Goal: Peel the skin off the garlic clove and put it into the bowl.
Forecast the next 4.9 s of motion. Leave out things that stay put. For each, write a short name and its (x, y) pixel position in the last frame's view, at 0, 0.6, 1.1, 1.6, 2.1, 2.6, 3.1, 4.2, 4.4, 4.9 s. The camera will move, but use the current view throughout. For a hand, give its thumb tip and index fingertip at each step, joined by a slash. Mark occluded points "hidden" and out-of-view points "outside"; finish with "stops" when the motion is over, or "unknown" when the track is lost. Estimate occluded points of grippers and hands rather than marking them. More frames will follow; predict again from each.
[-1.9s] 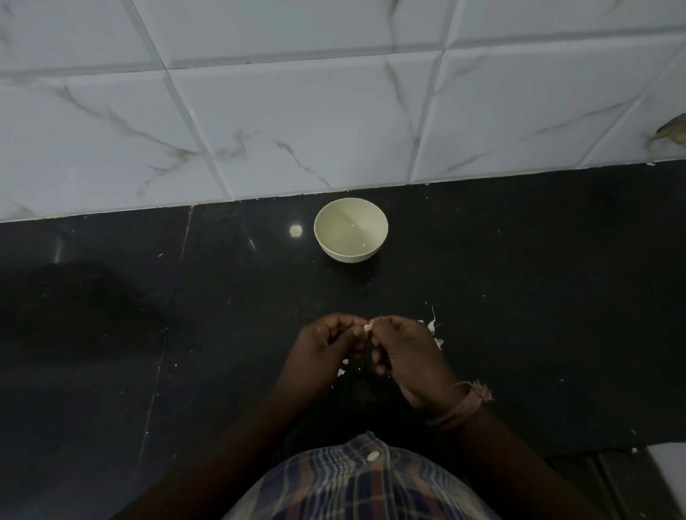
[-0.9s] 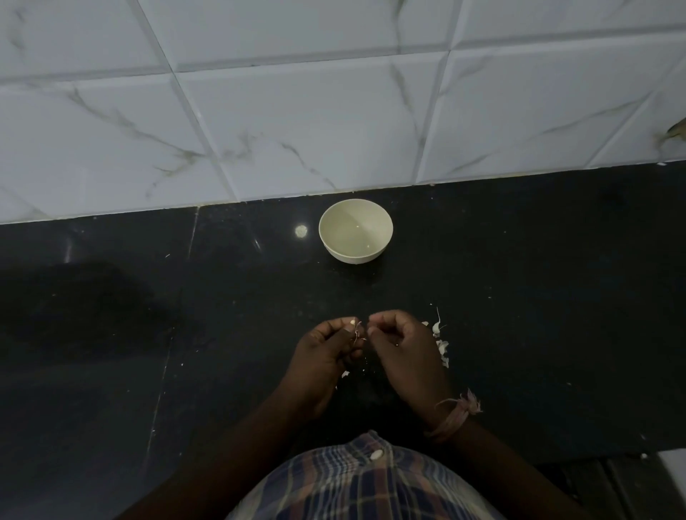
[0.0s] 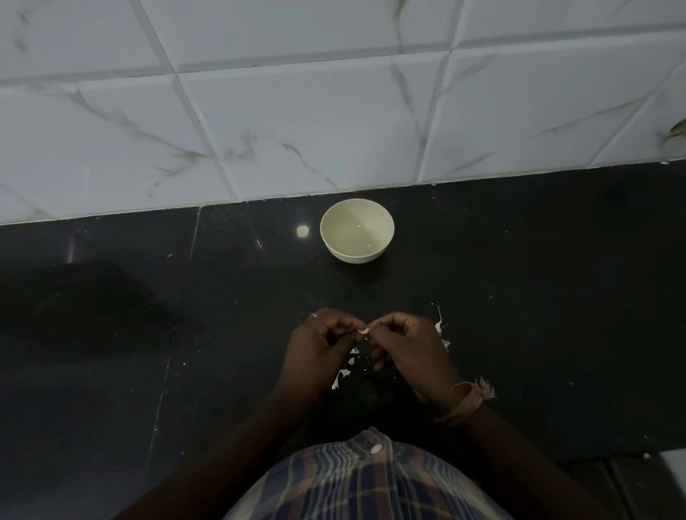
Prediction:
small white garlic clove: (363, 331) (366, 337) (366, 332) (363, 329) (359, 327) (348, 324) (355, 328) (362, 327) (354, 321) (351, 327)
left hand: (358, 337)/(364, 328) (359, 339)/(366, 331) (359, 332)/(365, 325) (364, 337)/(365, 326) (359, 336)/(361, 330) (345, 332)/(353, 322) (352, 335)/(357, 321) (356, 333)/(365, 322) (354, 328)/(364, 321) (354, 326)/(374, 329)
right hand: (373, 331)/(366, 335) (372, 335)/(367, 341) (371, 329)/(367, 336) (369, 326)/(363, 333) (367, 324)/(360, 338) (371, 331)/(369, 329) (364, 326)/(361, 328) (372, 325)/(364, 333) (374, 325)/(369, 326) (359, 338)/(357, 328)

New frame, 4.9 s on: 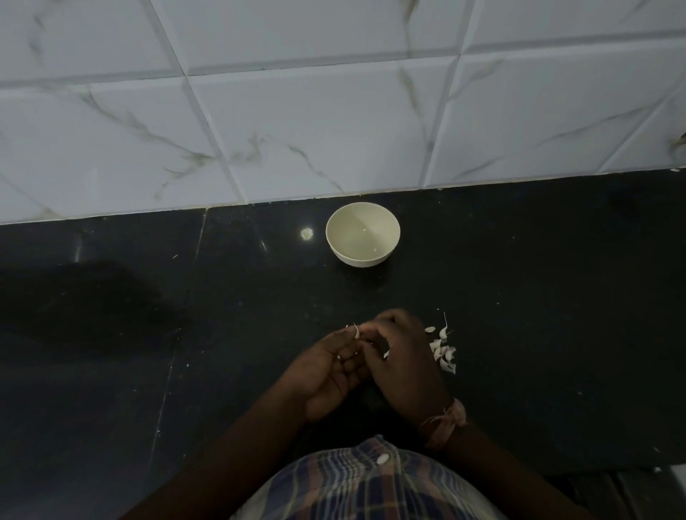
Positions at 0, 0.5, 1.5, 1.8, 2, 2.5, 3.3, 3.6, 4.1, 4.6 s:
left hand: (359, 330)/(379, 334) (357, 330)/(360, 316) (365, 334)/(364, 324) (367, 332)/(371, 322) (364, 331)/(369, 322) (367, 329)/(369, 322) (364, 337)/(360, 329) (367, 337)/(362, 330) (362, 333)/(364, 322) (349, 325)/(355, 317)
right hand: (364, 343)/(362, 333) (367, 325)/(361, 317) (370, 335)/(369, 335) (374, 334)/(369, 339) (374, 332)/(371, 338) (366, 333)/(370, 339) (372, 325)/(366, 328) (371, 325)/(366, 331) (377, 323)/(372, 329) (373, 325)/(369, 318)

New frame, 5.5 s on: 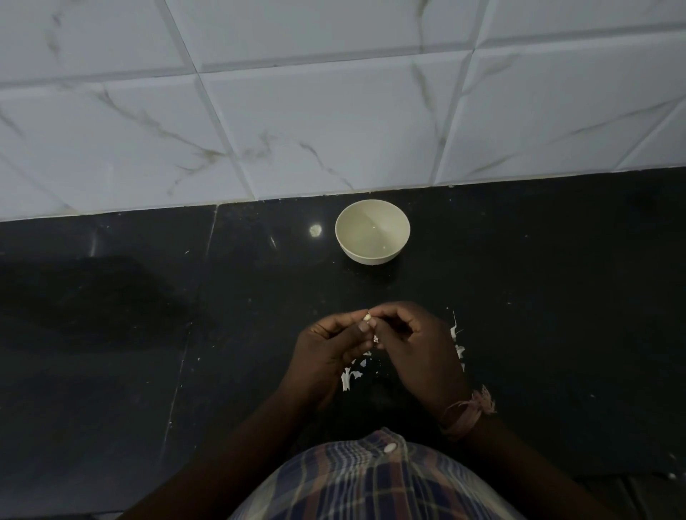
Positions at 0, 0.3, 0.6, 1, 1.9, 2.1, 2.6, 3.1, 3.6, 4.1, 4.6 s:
left hand: (368, 329)/(371, 318) (371, 333)/(374, 317) (369, 328)/(377, 319) (357, 323)/(366, 315) (352, 320)/(363, 316) (357, 320)/(367, 316) (369, 325)/(371, 311) (362, 325)/(370, 319) (366, 327)/(377, 314) (360, 326)/(365, 315) (359, 334)/(363, 320)
right hand: (375, 322)/(371, 314) (376, 320)/(373, 315) (377, 320)/(375, 317) (381, 321)/(378, 319) (372, 322)/(370, 308) (373, 323)/(370, 315) (375, 321)/(376, 321) (373, 324)/(370, 327) (381, 314)/(376, 324) (385, 323)/(382, 337) (367, 332)/(367, 325)

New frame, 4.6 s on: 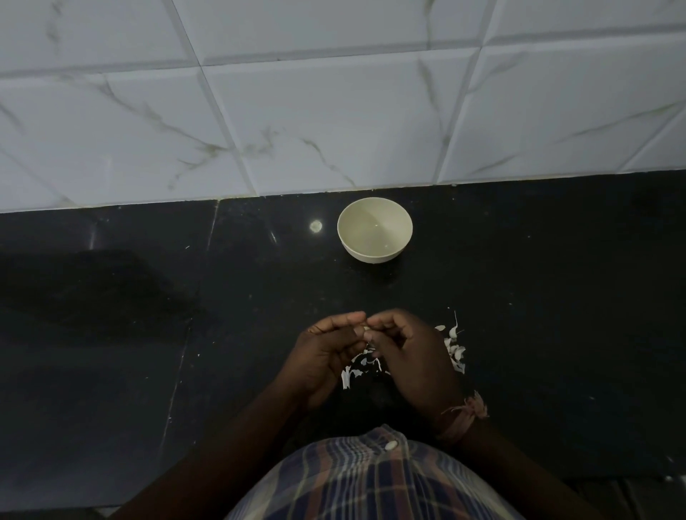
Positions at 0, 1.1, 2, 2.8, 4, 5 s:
small white garlic clove: (366, 328) (370, 317) (370, 318) (376, 331) (373, 347) (377, 339)
left hand: (360, 333)/(365, 319) (362, 320)/(363, 304) (366, 328)/(366, 308) (371, 338)/(370, 325) (364, 350)/(375, 338) (371, 343)/(374, 333)
right hand: (369, 332)/(368, 325) (374, 324)/(373, 315) (379, 321)/(374, 324) (380, 328)/(373, 338) (382, 351)/(377, 349) (382, 345)/(381, 341)

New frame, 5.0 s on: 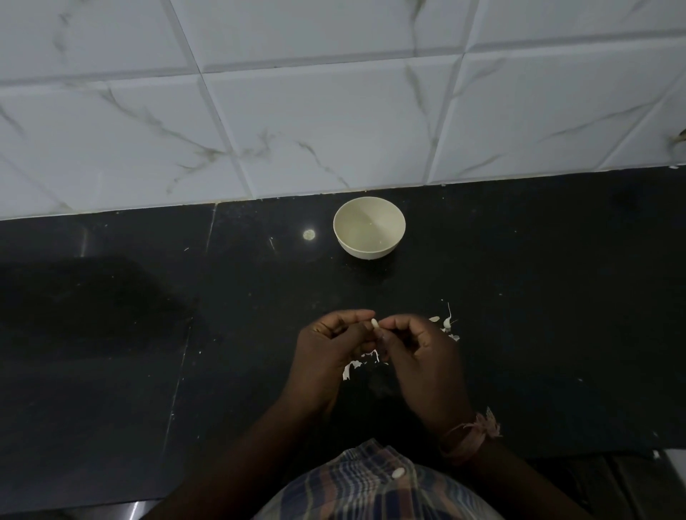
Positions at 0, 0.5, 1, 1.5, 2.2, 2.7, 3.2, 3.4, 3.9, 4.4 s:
small white garlic clove: (375, 324) (376, 328) (376, 324) (375, 325) (374, 321) (376, 323) (373, 321) (376, 322) (381, 315) (387, 316)
left hand: (370, 327)/(373, 318) (368, 333)/(373, 324) (366, 325)/(376, 321) (365, 326)/(376, 320) (367, 327)/(367, 314) (369, 327)/(368, 314) (369, 324)/(367, 312) (371, 320)/(366, 311) (365, 325)/(364, 312) (355, 328)/(364, 319)
right hand: (381, 329)/(379, 325) (381, 333)/(380, 331) (383, 329)/(378, 329) (381, 329)/(378, 331) (379, 327)/(376, 327) (381, 328)/(376, 330) (376, 326)/(369, 333) (381, 314)/(371, 330) (388, 309)/(375, 319) (394, 310)/(381, 319)

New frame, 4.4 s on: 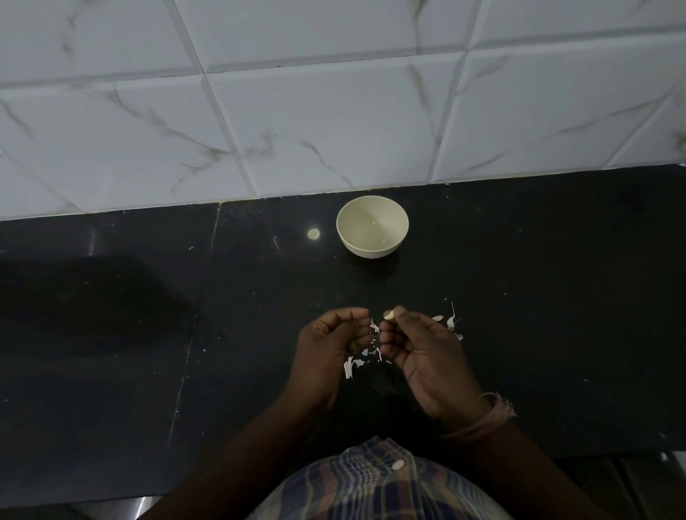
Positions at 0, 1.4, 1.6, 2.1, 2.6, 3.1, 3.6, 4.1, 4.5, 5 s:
small white garlic clove: (389, 315) (380, 317) (380, 316) (377, 322) (373, 324) (372, 323) (377, 327) (382, 330) (380, 332) (374, 328)
left hand: (357, 327)/(366, 318) (373, 322)/(372, 312) (371, 318)/(372, 309) (373, 328)/(375, 319) (367, 330)/(373, 321) (366, 328)/(375, 318) (371, 328)/(377, 320) (376, 331)/(384, 323) (374, 331)/(383, 323) (370, 328)/(378, 319)
right hand: (397, 309)/(383, 318) (385, 322)/(385, 312) (385, 322)/(387, 310) (380, 327)/(382, 318) (378, 331)/(381, 319) (381, 325)/(377, 324) (382, 332)/(380, 331) (384, 336)/(387, 339) (384, 329)/(382, 336) (385, 323)/(379, 324)

